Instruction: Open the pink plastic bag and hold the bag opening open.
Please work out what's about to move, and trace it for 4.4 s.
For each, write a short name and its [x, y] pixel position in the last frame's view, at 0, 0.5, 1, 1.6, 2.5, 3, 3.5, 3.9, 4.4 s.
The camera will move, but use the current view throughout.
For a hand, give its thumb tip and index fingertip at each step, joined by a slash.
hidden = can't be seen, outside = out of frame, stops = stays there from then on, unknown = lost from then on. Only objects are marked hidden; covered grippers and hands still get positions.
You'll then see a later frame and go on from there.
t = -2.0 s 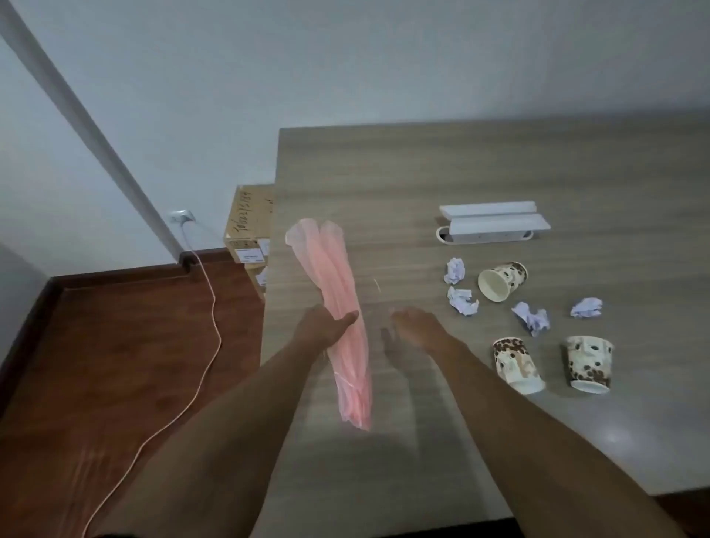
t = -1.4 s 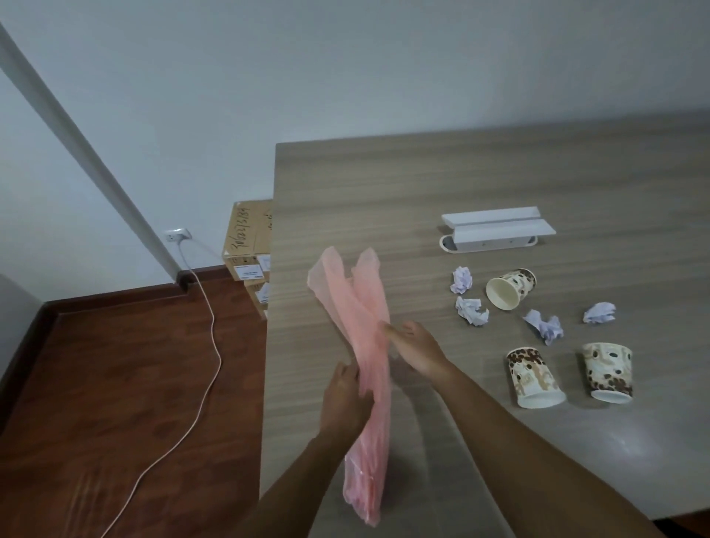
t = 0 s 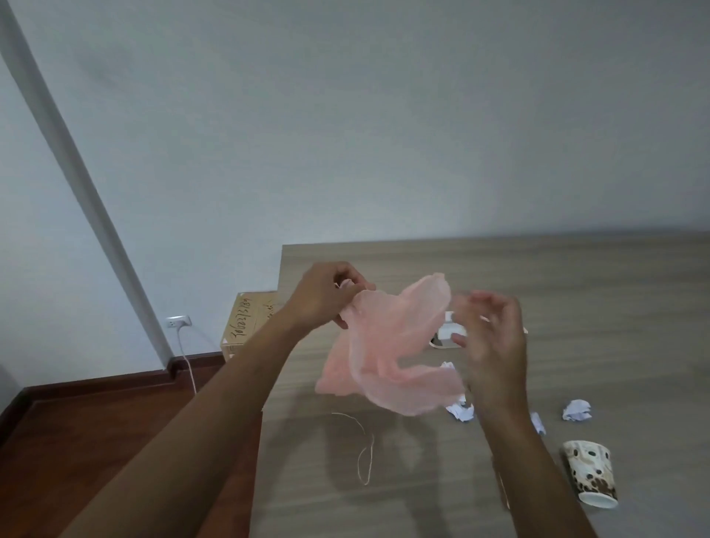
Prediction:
pink plastic bag: [388, 349] [386, 388] [375, 366] [381, 388] [390, 434] [387, 442] [384, 451] [363, 441] [401, 453]
left hand: [361, 286]/[365, 291] [368, 340]/[349, 325] [302, 304]/[305, 303] [288, 350]/[301, 348] [335, 310]/[342, 312] unknown
right hand: [455, 304]/[473, 292] [442, 331]/[446, 322] [475, 356]/[466, 353] [483, 367]/[452, 351] [457, 418]/[460, 430] unknown

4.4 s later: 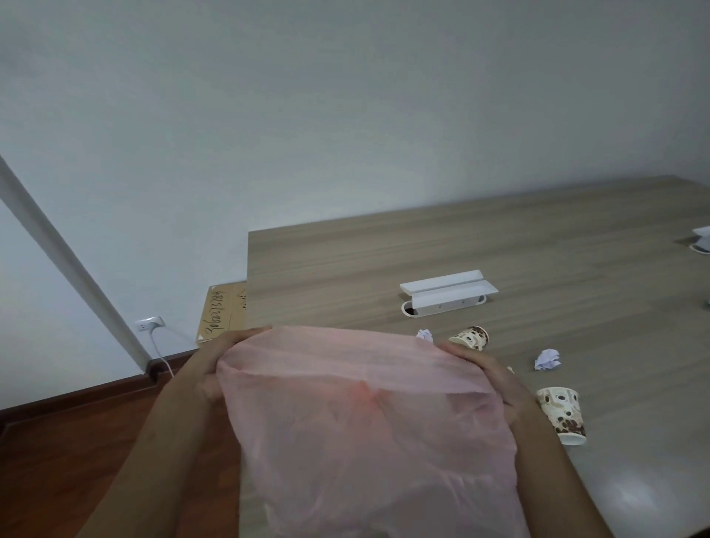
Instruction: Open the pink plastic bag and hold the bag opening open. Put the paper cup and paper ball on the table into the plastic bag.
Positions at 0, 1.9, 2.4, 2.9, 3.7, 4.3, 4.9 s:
pink plastic bag: [372, 427] [342, 420] [358, 426] [353, 445] [361, 449] [389, 453] [410, 451]
left hand: [265, 347]/[271, 323] [372, 428]/[374, 428] [322, 442]/[310, 400] [350, 393]/[334, 358] [375, 423]/[353, 359] [360, 389]/[351, 345] [332, 408]/[329, 414]
right hand: [434, 347]/[422, 355] [422, 422]/[406, 407] [409, 423]/[397, 400] [362, 509]/[351, 477] [409, 507]/[367, 452] [418, 418]/[406, 380] [506, 423]/[509, 410]

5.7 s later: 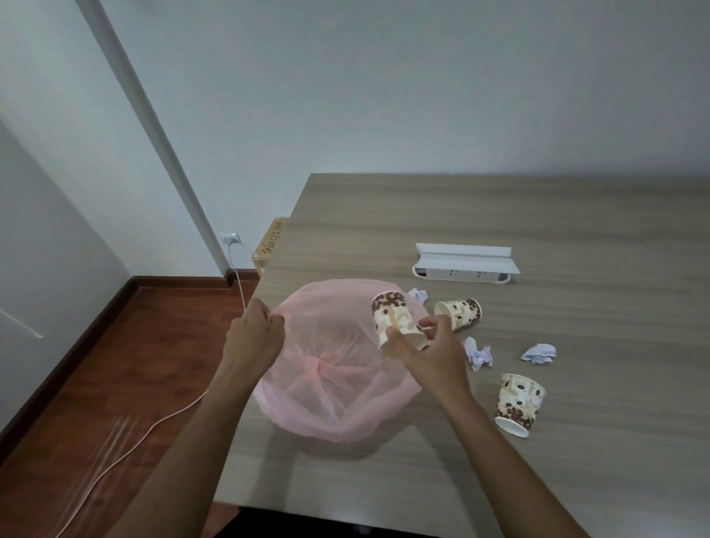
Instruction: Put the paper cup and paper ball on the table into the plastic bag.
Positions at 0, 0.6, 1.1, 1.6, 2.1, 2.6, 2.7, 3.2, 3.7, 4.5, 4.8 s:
pink plastic bag: [336, 361] [314, 348] [336, 352] [357, 349] [380, 356] [386, 351] [387, 350] [385, 348] [387, 349] [372, 352] [365, 353]
patterned paper cup: [397, 321] [324, 351] stops
patterned paper cup: [459, 314] [459, 314] [459, 314] [459, 314] [459, 314] [459, 314] [455, 314] [454, 317] [452, 302] [390, 341] [390, 341]
crumpled white paper ball: [410, 323] [410, 323] [410, 323] [410, 345] [400, 318] [403, 373] stops
left hand: [272, 316]/[271, 322] [243, 315]/[242, 320] [270, 339]/[268, 346] [304, 344]/[303, 353] [329, 347]/[329, 358] [333, 341]/[333, 348] [337, 340]/[336, 348] [346, 343]/[348, 352] [332, 348]/[334, 355] [303, 352]/[304, 358] [295, 354]/[295, 358]
right hand: [390, 328]/[419, 324] [390, 328]/[389, 334] [412, 348]/[413, 326] [413, 348]/[405, 348] [389, 328]/[403, 310] [448, 311]/[444, 304] [461, 323]/[458, 305] [460, 337]/[452, 301] [440, 314]/[467, 291] [426, 297]/[425, 299] [421, 294]/[419, 286]

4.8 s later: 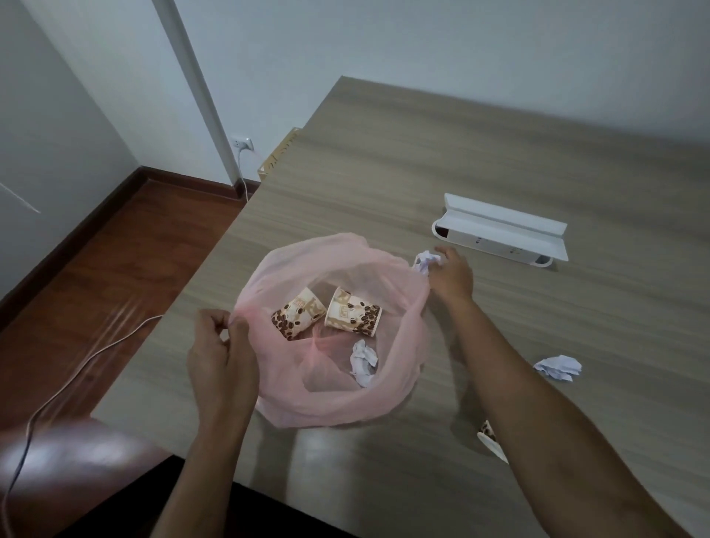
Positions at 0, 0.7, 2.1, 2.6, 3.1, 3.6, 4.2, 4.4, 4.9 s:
pink plastic bag: [333, 331] [350, 343] [356, 345] [358, 346] [374, 357] [374, 361] [382, 366] [390, 371] [383, 369]
patterned paper cup: [491, 439] [491, 439] [491, 439] [491, 439] [508, 452] [478, 338] [418, 377] stops
crumpled white paper ball: [427, 261] [454, 280] hidden hidden hidden [348, 403] hidden hidden hidden
crumpled white paper ball: [480, 352] [480, 352] [466, 335] [434, 379] [389, 441] [389, 441] hidden hidden hidden
crumpled white paper ball: [558, 367] [558, 367] [558, 367] [558, 367] [558, 367] [558, 367] [558, 367] [558, 367] [512, 365]
left hand: [234, 319]/[235, 323] [265, 320]/[264, 330] [286, 329]/[284, 338] [295, 328]/[293, 337] [360, 355]/[354, 367] [309, 337]/[304, 352] [351, 350]/[350, 353] [377, 367]/[372, 368] [349, 355]/[347, 364]
right hand: [431, 262]/[433, 251] [446, 283]/[456, 282] [452, 329]/[475, 318] [368, 332]/[366, 319] [490, 400]/[546, 395] [519, 297]/[528, 303] [482, 325]/[479, 321] [515, 347]/[528, 331] [505, 368]/[508, 357]

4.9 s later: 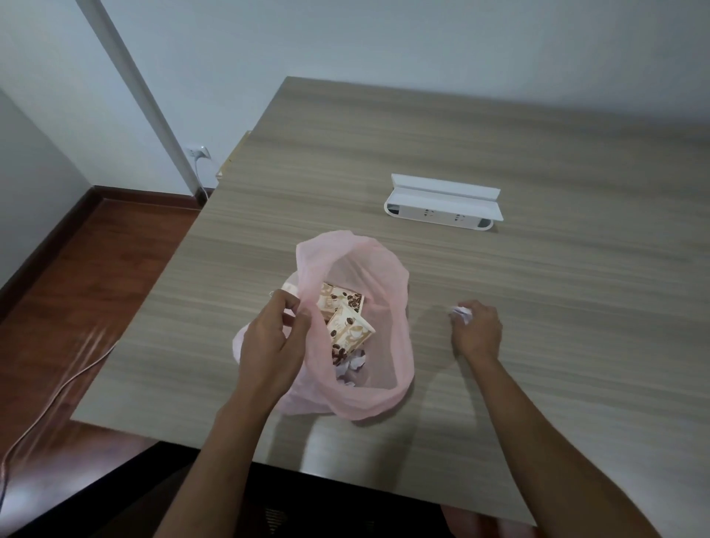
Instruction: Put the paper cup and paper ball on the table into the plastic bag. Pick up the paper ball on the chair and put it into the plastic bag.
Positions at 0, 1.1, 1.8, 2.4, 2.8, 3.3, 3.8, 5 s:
pink plastic bag: [344, 327] [336, 275] [376, 294] [376, 294] [376, 294] [376, 294] [376, 294] [367, 284]
crumpled white paper ball: [461, 314] [342, 317] stops
black office chair: [305, 502] [305, 502] [305, 502] [295, 515] outside outside outside outside
left hand: [305, 309]/[304, 316] [228, 263]/[230, 268] [263, 365]/[227, 339] outside outside outside outside [273, 339]/[272, 349]
right hand: [456, 318]/[458, 309] [462, 248]/[465, 230] [477, 349]/[524, 330] outside outside unknown

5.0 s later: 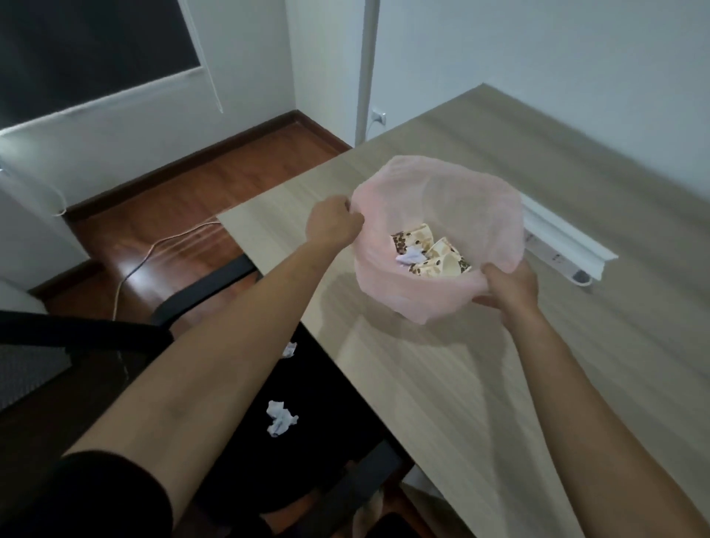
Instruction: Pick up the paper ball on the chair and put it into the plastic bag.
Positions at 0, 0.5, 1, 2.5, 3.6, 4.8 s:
pink plastic bag: [436, 236] [319, 206] [302, 214] [280, 223] [283, 239] [280, 226]
crumpled white paper ball: hidden [216, 415] [216, 415] [247, 223] [228, 260] hidden
crumpled white paper ball: [281, 418] [281, 418] [281, 418] [281, 418] [272, 415] [226, 253]
left hand: [354, 216]/[350, 222] [225, 216]/[223, 217] [207, 241]/[204, 247] [200, 250]/[199, 258] [206, 255]/[203, 261] [205, 254]/[203, 261]
right hand: [483, 265]/[496, 253] [383, 224]/[375, 215] [292, 323]/[300, 330] [225, 232]/[263, 194] [266, 429]/[272, 409] [265, 333]/[260, 353]

